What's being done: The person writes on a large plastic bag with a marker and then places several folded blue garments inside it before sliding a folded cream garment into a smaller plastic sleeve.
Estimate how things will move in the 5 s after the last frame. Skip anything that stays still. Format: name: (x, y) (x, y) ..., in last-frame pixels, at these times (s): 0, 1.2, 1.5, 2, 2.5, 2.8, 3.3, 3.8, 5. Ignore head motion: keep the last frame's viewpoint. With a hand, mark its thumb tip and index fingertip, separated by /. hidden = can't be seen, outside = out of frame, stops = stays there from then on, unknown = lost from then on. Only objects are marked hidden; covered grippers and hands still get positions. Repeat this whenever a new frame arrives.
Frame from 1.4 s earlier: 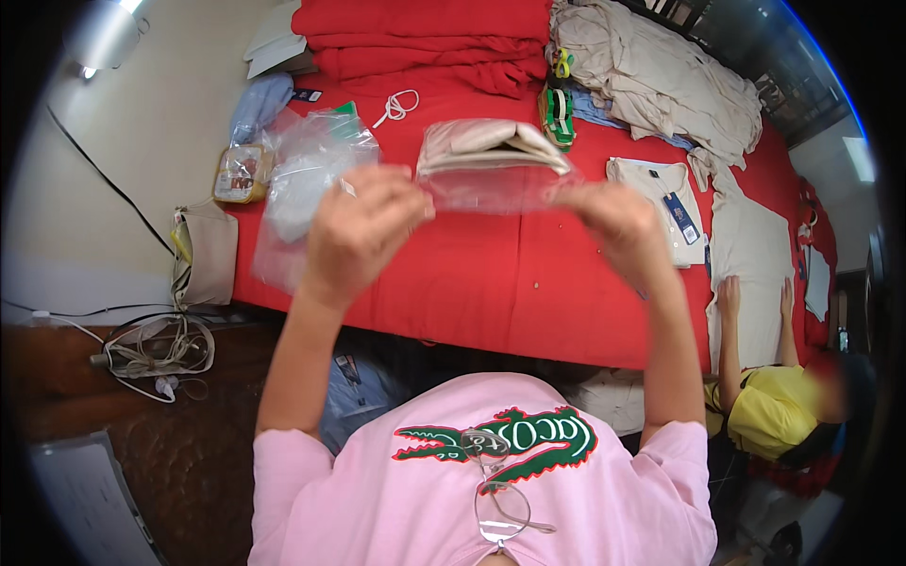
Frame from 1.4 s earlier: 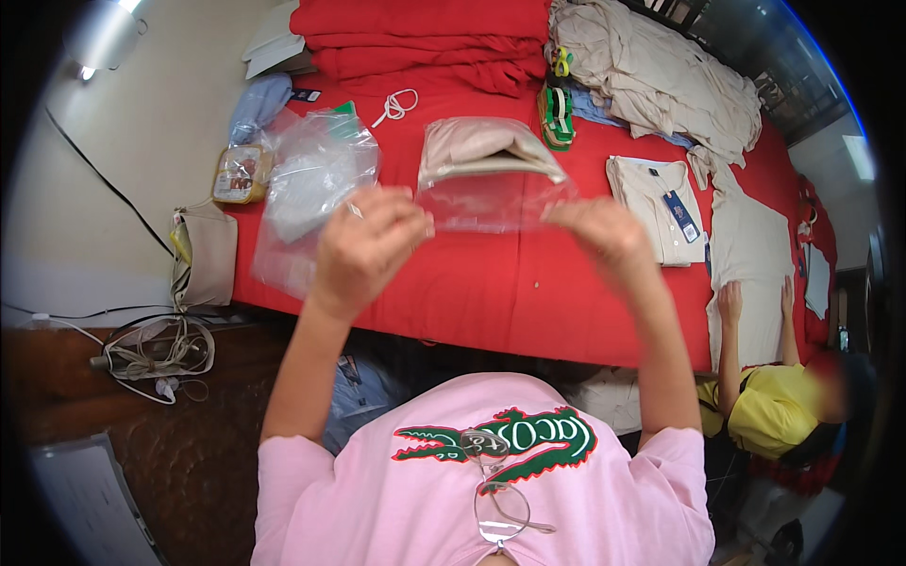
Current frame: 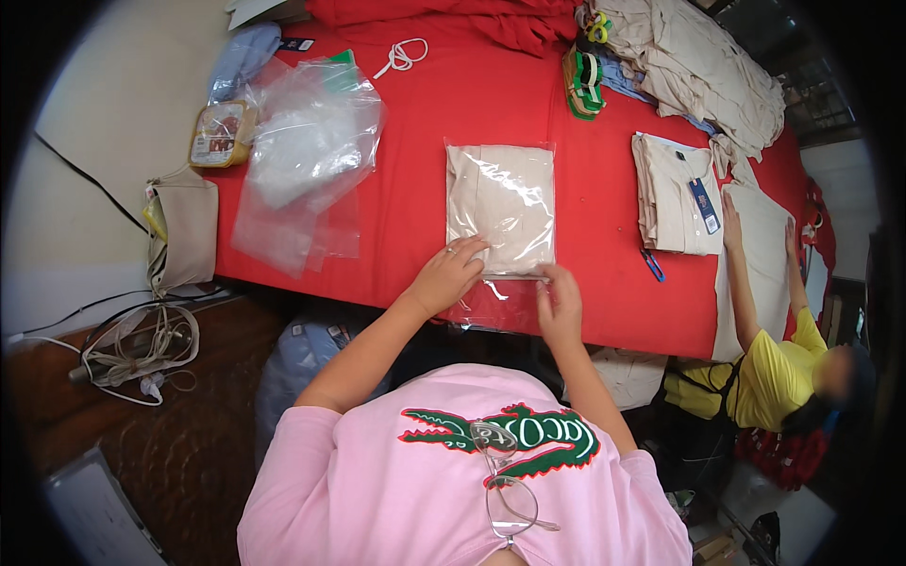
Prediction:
folded cream garment in clear plastic sleeve: (500, 212) (505, 226) (505, 226) (506, 225) (505, 220) (505, 220) (506, 222) (520, 197) (519, 199)
left hand: (480, 281)/(481, 267) (504, 195)/(526, 178) (503, 200)/(524, 174) (514, 291)/(543, 265) (470, 347)/(495, 301) (458, 331)/(483, 315) (501, 286)/(519, 251) (519, 263)/(539, 226) (520, 272)/(541, 226)
right hand: (544, 285)/(545, 268) (468, 240)/(483, 211) (507, 337)/(508, 307) (517, 352)/(519, 321) (578, 343)/(578, 309) (550, 338)/(545, 324) (537, 334)/(542, 314) (486, 307)/(483, 297) (494, 311)/(493, 299)

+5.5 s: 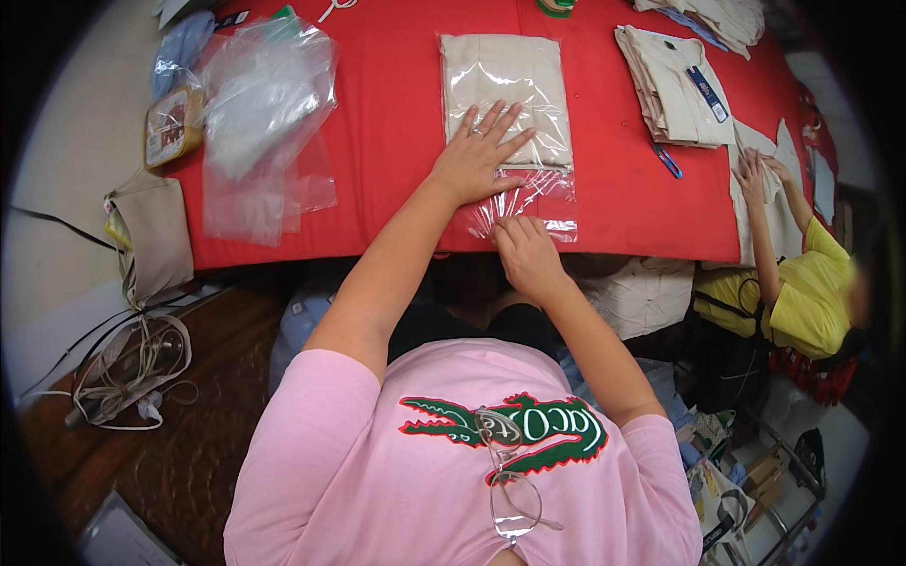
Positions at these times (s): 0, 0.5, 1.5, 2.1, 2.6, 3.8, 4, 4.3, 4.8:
folded cream garment in clear plastic sleeve: (505, 106) (505, 106) (500, 128) (498, 129) (497, 129) (494, 125) (488, 126) (491, 130) (413, 132)
right hand: (502, 248)/(497, 229) (506, 285)/(503, 274) (565, 256)/(543, 230) (570, 169)/(555, 175) (568, 157)/(571, 159) (503, 127)/(513, 92) (512, 113)/(514, 84) (532, 77)/(546, 70) (489, 135)/(488, 117)

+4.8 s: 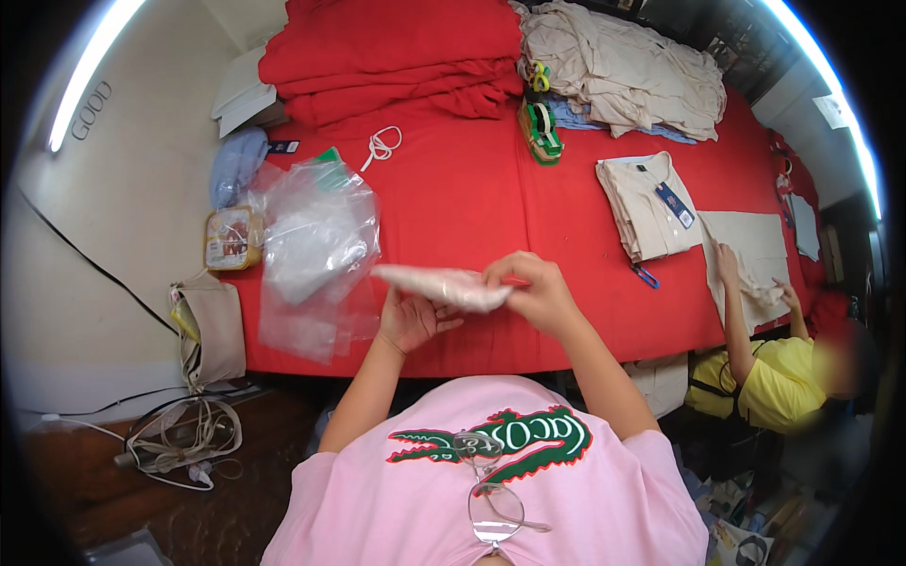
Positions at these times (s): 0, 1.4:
folded cream garment in clear plastic sleeve: (443, 286) (378, 211)
left hand: (389, 271)/(454, 282) (351, 254)/(352, 234)
right hand: (498, 295)/(497, 283) (474, 273)/(463, 251)

